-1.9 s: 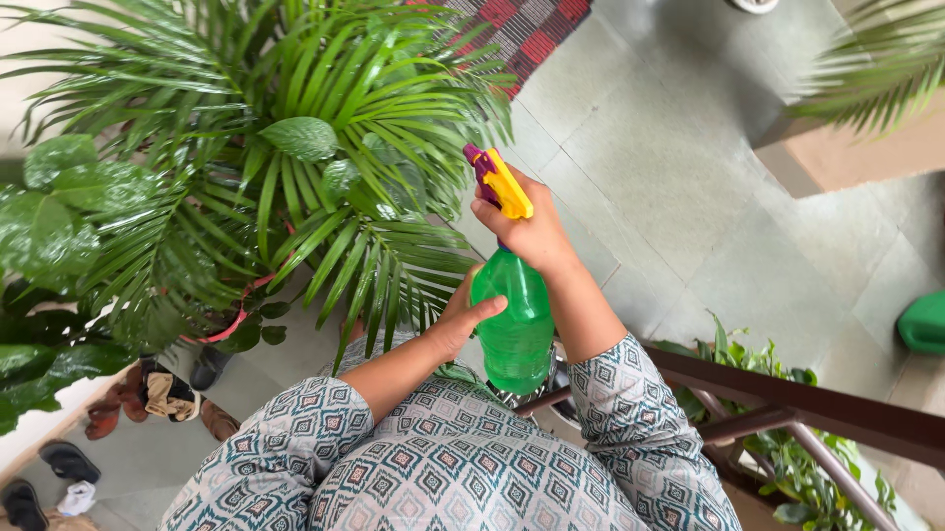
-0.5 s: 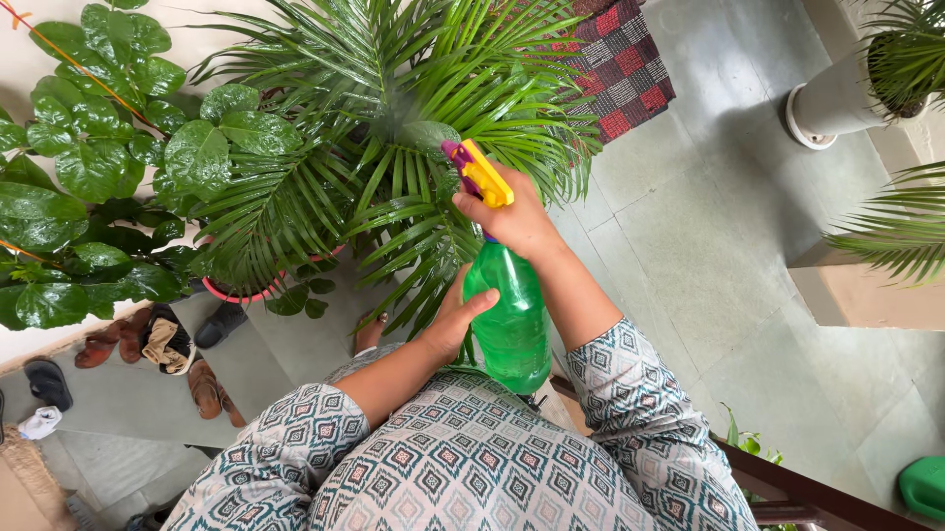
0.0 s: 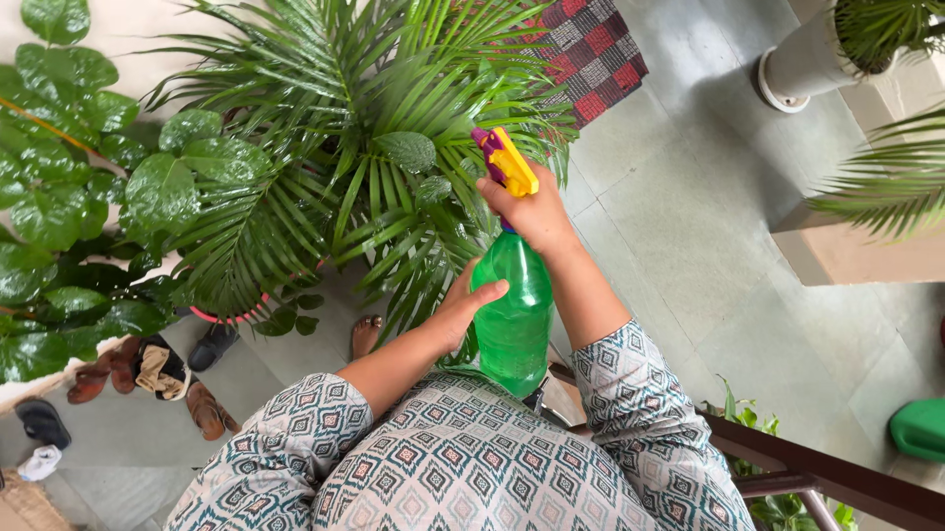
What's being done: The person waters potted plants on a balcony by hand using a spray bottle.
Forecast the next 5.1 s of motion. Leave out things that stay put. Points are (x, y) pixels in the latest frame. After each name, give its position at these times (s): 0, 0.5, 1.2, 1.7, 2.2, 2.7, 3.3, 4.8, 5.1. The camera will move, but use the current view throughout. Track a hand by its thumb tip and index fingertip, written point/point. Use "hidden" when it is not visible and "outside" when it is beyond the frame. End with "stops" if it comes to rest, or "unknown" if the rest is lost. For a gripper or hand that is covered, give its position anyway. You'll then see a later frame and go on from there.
green spray bottle with yellow and purple trigger: (511, 277) (544, 266) (565, 282) (540, 298) (508, 304) (480, 314) (515, 290) (706, 233) (869, 212)
left hand: (503, 286)/(502, 261) (534, 270)/(534, 254) (554, 291)/(554, 274) (529, 310)/(527, 281) (503, 316)/(499, 287) (480, 331)/(466, 293) (509, 301)/(505, 279) (678, 272)/(667, 227) (831, 252)/(803, 205)
right hand: (481, 185)/(493, 187) (541, 167)/(549, 172) (566, 192)/(574, 181) (520, 218)/(526, 205) (464, 232)/(472, 218) (410, 271)/(415, 256) (478, 213)/(481, 197) (746, 209)/(777, 154) (918, 193)/outside

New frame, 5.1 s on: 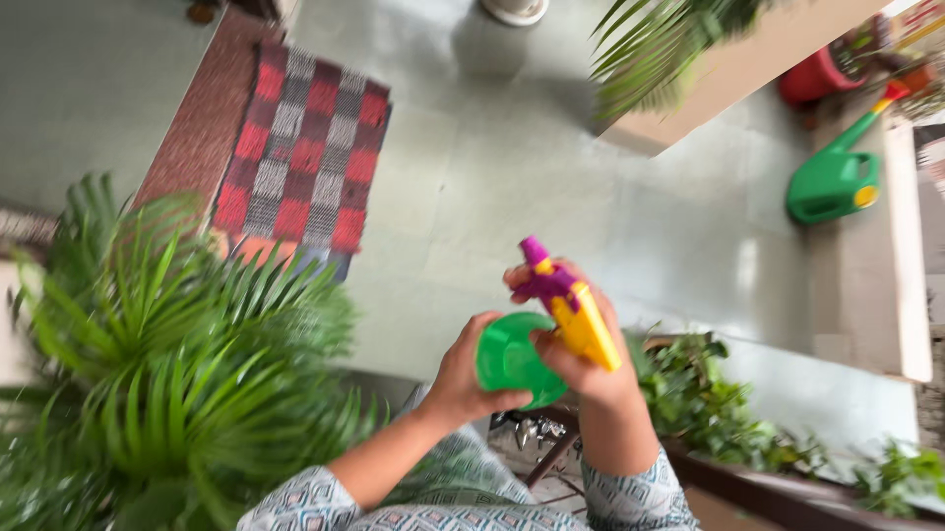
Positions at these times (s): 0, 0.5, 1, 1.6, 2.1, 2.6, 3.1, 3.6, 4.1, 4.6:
green spray bottle with yellow and purple trigger: (529, 350) (641, 175) outside outside outside outside outside outside outside outside
left hand: (528, 395)/(504, 314) (605, 297)/(579, 149) (689, 27)/outside outside outside outside outside outside outside outside
right hand: (539, 341)/(540, 266) (685, 142)/(706, 47) outside outside outside outside outside outside outside outside

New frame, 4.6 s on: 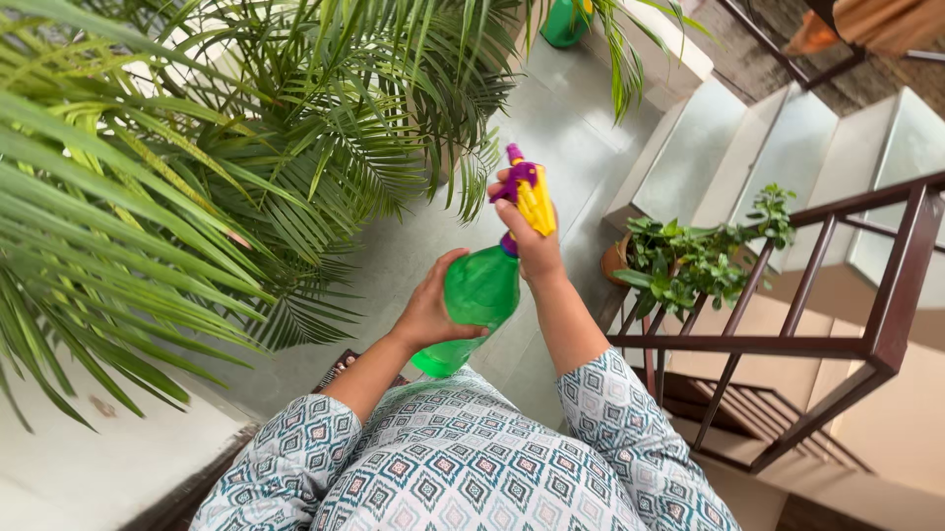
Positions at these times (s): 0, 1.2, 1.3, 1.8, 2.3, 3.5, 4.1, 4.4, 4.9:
green spray bottle with yellow and purple trigger: (486, 276) (454, 272) (453, 269) (436, 253) (479, 229) (483, 258) (514, 264) (509, 264) (492, 259)
left hand: (484, 333)/(462, 249) (440, 327)/(441, 243) (443, 324)/(439, 242) (440, 309)/(415, 231) (472, 285)/(460, 206) (481, 301)/(466, 238) (507, 306)/(499, 246) (504, 306)/(494, 246) (492, 302)/(476, 243)
right hand: (503, 208)/(507, 183) (483, 205)/(488, 197) (476, 206)/(485, 182) (435, 183)/(439, 157) (497, 156)/(503, 138) (492, 189)/(493, 194) (537, 199)/(538, 194) (527, 199)/(526, 202) (499, 192)/(500, 193)

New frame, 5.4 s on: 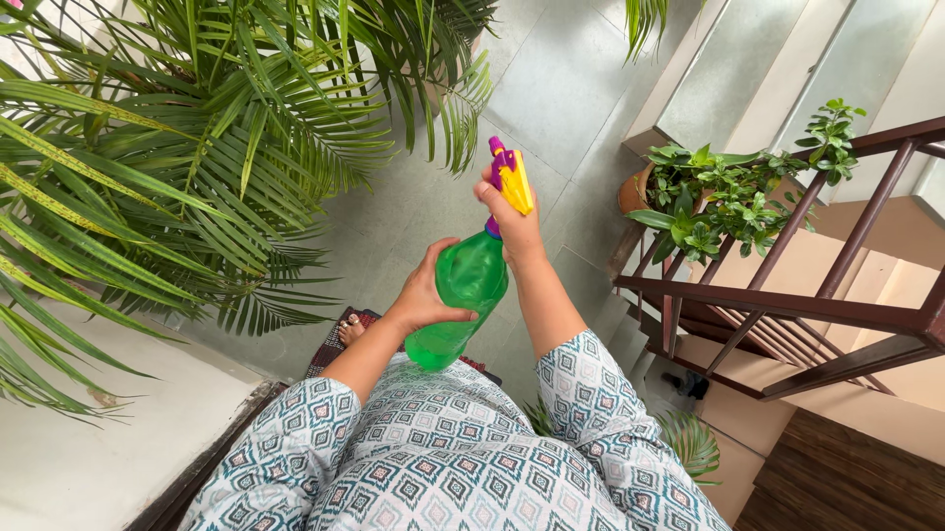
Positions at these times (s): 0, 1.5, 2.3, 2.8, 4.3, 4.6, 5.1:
green spray bottle with yellow and purple trigger: (474, 264) (472, 224) (380, 118) (361, 166) (255, 410) (213, 444) (175, 480)
left hand: (474, 317)/(455, 239) (473, 292)/(448, 178) (399, 214)/(348, 68) (396, 250)/(323, 123) (320, 440)/(226, 377) (274, 478)/(171, 423) (241, 510)/(132, 466)
right hand: (482, 186)/(488, 174) (488, 127)/(500, 82) outside (309, 18)/(318, 17) (169, 373)/(162, 310) (136, 385)/(108, 378) (74, 436)/(85, 416)

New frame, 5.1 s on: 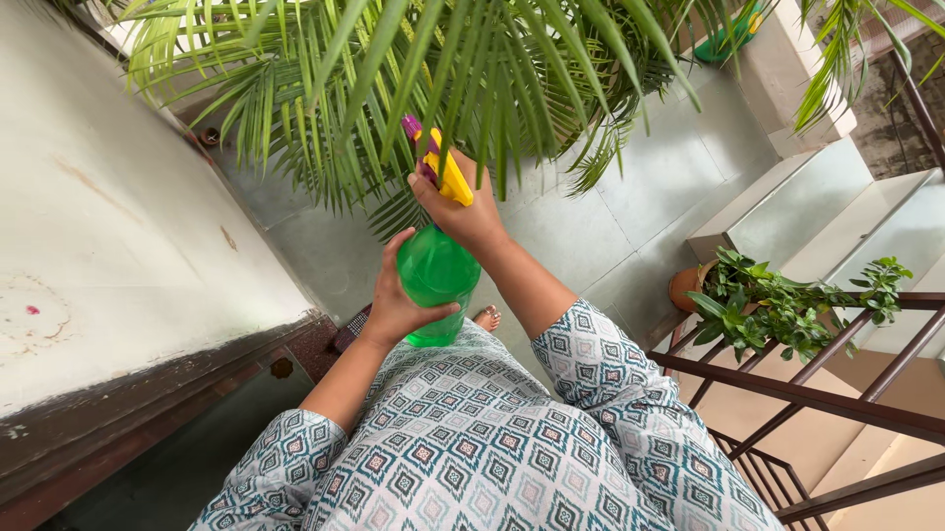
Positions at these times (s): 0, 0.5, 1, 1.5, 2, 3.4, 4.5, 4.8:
green spray bottle with yellow and purple trigger: (439, 254) (431, 264) (460, 275) (522, 286) (551, 298) (610, 301) (514, 297) (476, 304)
left hand: (457, 307)/(410, 231) (448, 319)/(403, 242) (466, 330)/(436, 250) (517, 339)/(504, 262) (544, 349)/(529, 275) (593, 348)/(586, 272) (518, 259)/(493, 225) (464, 255)/(451, 242)
right hand: (411, 181)/(422, 172) (400, 190)/(410, 178) (452, 204)/(460, 183) (538, 223)/(544, 205) (566, 237)/(570, 223) (644, 265)/(647, 219) (520, 339)/(533, 270) (493, 346)/(497, 278)

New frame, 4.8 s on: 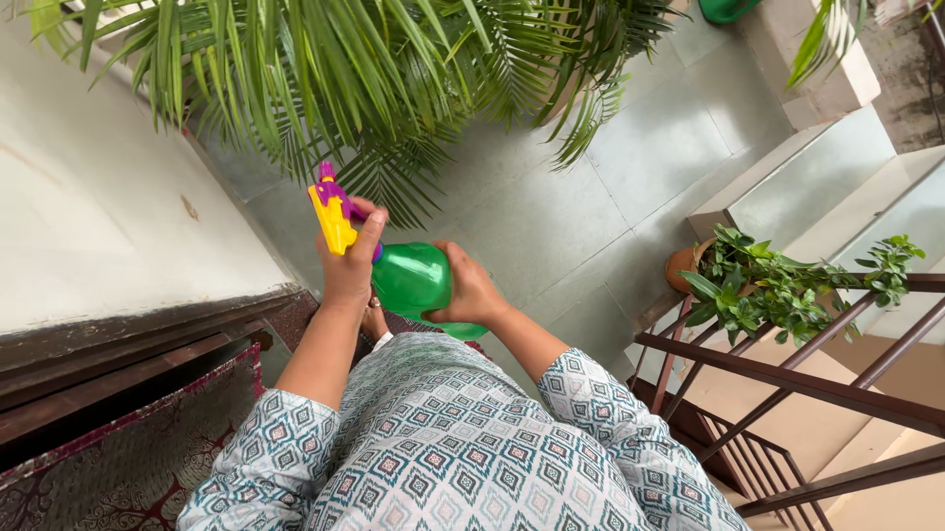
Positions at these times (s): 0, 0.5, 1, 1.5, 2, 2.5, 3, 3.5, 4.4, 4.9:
green spray bottle with yellow and purple trigger: (402, 270) (361, 264) (387, 265) (429, 275) (452, 284) (450, 299) (422, 299) (396, 289) (434, 303) (470, 284)
left hand: (379, 215)/(367, 202) (325, 218)/(302, 190) (359, 216)/(340, 193) (414, 221)/(406, 212) (443, 234)/(433, 232) (435, 252)/(425, 243) (394, 259)/(378, 245) (359, 249)/(343, 242) (409, 263)/(400, 261) (456, 236)/(445, 234)
right hand: (425, 316)/(432, 244) (395, 307)/(393, 234) (414, 308)/(417, 239) (446, 316)/(455, 255) (468, 327)/(479, 267) (471, 339)/(476, 281) (451, 333)/(448, 276) (432, 321)/(423, 260) (465, 336)/(462, 280) (489, 322)/(495, 267)

